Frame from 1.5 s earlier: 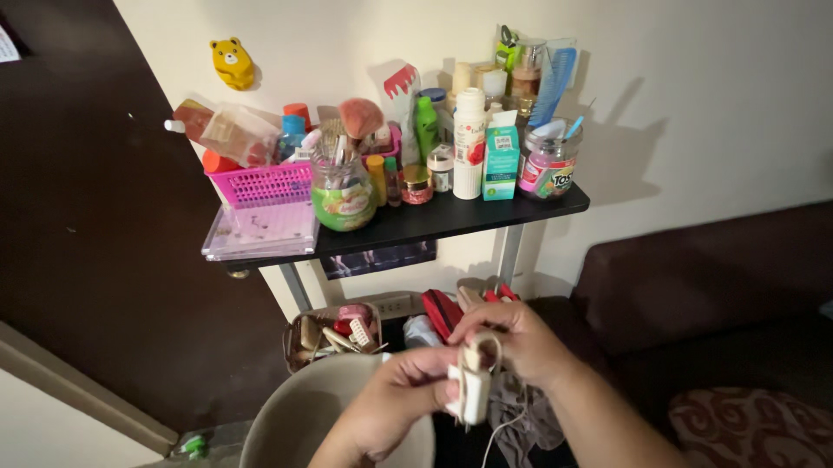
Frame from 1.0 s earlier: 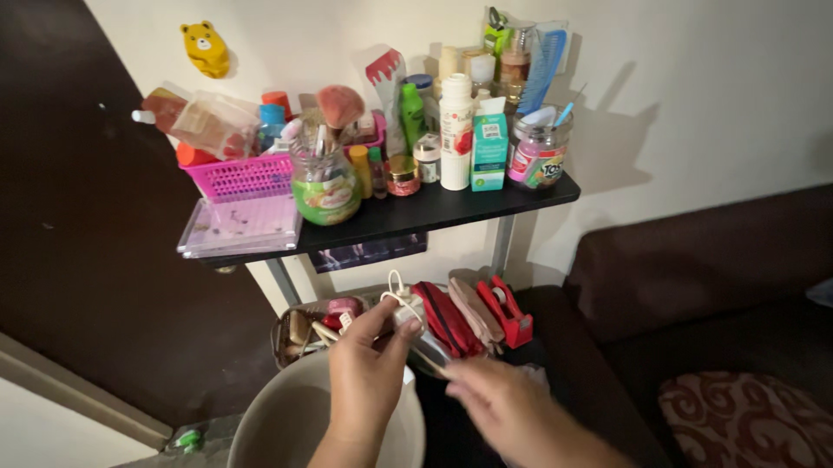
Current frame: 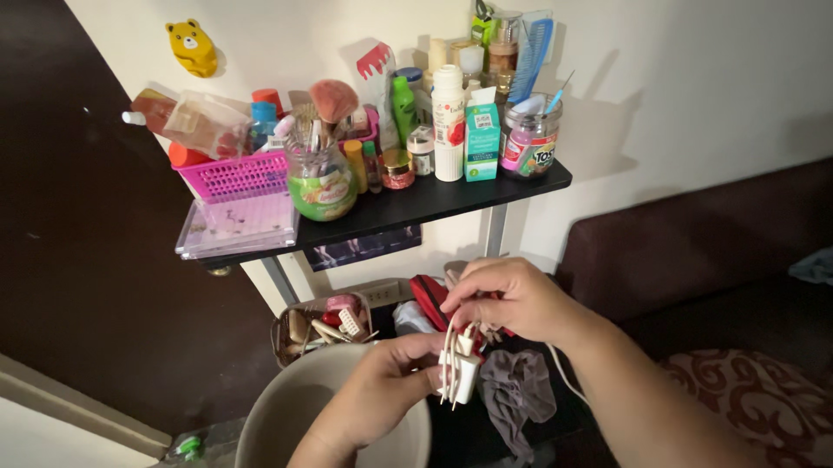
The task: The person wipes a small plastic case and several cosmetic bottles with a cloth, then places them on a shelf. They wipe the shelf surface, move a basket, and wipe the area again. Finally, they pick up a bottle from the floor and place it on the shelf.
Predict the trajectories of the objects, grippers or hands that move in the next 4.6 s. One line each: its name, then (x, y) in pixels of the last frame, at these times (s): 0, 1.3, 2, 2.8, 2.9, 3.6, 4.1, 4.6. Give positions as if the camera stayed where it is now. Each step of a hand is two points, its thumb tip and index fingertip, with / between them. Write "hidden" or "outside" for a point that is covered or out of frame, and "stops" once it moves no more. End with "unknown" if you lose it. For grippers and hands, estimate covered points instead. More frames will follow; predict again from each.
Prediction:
white charger with cable: (459, 372) (439, 373) (364, 290) (228, 92) (231, 92) hidden hidden hidden
gray cloth: (515, 393) (515, 393) (515, 393) (515, 393) (515, 393) (515, 393) (515, 393) (535, 356)
left hand: (451, 376)/(470, 350) (426, 384)/(441, 354) (357, 309)/(339, 293) (230, 213)/(216, 188) (220, 219)/(211, 197) (242, 257)/(240, 239) (407, 373)/(411, 360) (474, 405)/(477, 392)
right hand: (462, 318)/(452, 306) (444, 318)/(432, 319) (367, 321)/(374, 263) (209, 85)/(243, 105) (215, 90)/(257, 104) (243, 95)/(253, 61) (479, 375)/(478, 364) (531, 362)/(536, 328)

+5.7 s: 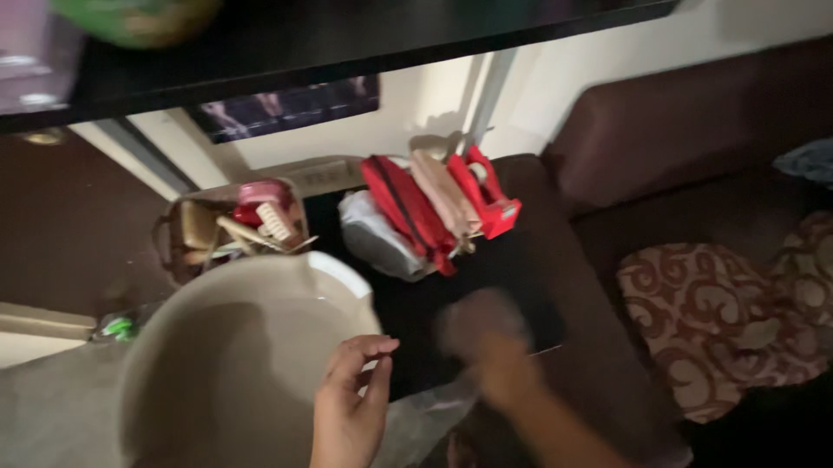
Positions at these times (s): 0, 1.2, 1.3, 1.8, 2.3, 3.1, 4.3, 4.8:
gray cloth: (479, 322) (257, 365) (262, 370) (255, 383) stops
left hand: (384, 363)/(389, 348) (186, 422)/(191, 402) (184, 420)/(190, 401) (178, 415)/(178, 396) outside outside outside outside
right hand: (493, 352)/(500, 320) (252, 359)/(260, 322) (253, 366)/(263, 333) (275, 378)/(279, 327) outside/(91, 426) outside outside (42, 358)/(58, 323)

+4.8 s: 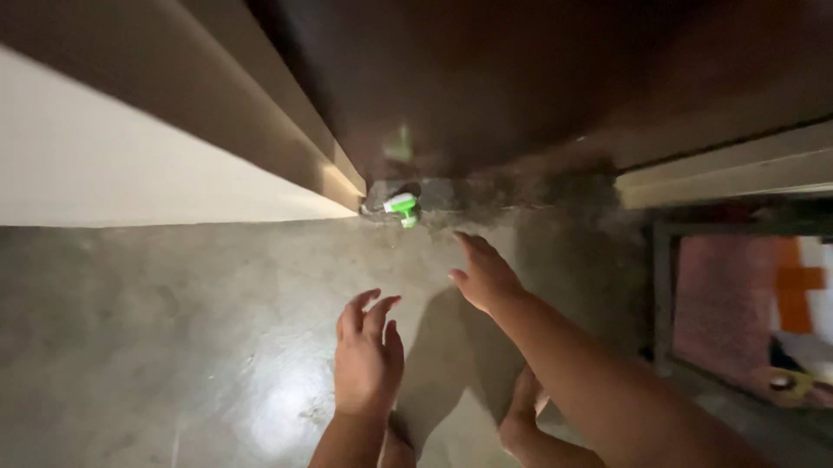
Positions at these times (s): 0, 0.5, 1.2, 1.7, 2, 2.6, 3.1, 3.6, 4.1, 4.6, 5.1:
green and white plug-in repellent bottle: (402, 208) (402, 208) (397, 241) (435, 263) (472, 294) (792, 457) hidden hidden hidden hidden hidden
left hand: (391, 326)/(396, 299) (383, 292)/(382, 267) (383, 286)/(384, 264) (405, 301)/(404, 274) (444, 331)/(446, 299) (586, 417)/(632, 381) outside unknown
right hand: (452, 273)/(460, 233) (400, 227)/(395, 181) (408, 246)/(403, 219) (429, 276)/(445, 240) (472, 315)/(487, 266) outside unknown

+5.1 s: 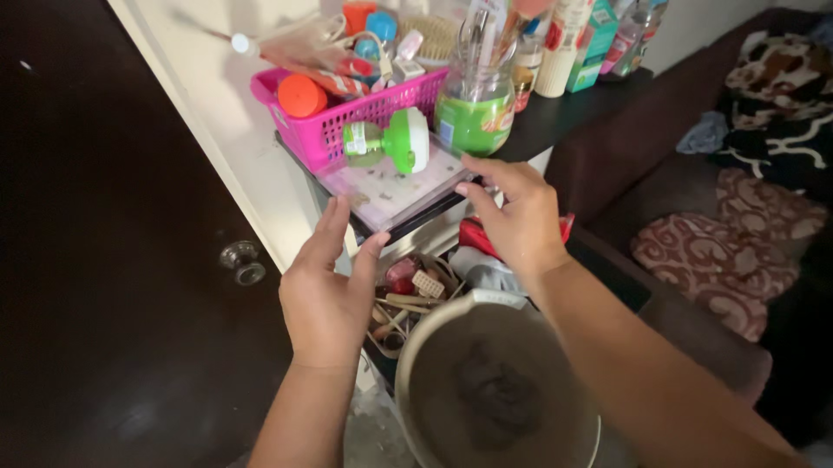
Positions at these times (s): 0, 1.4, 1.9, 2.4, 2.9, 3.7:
clear lilac flat plastic cases: (397, 186) (365, 166) stops
left hand: (382, 238)/(340, 197) (535, 445)/(525, 406) (542, 398)/(518, 361) (524, 418)/(464, 363) (560, 430)/(461, 358) (546, 407)/(445, 333)
right hand: (461, 191)/(468, 159) (625, 421)/(634, 364) (630, 359)/(617, 298) (597, 392)/(592, 294) (572, 436)/(563, 317) (541, 404)/(519, 306)

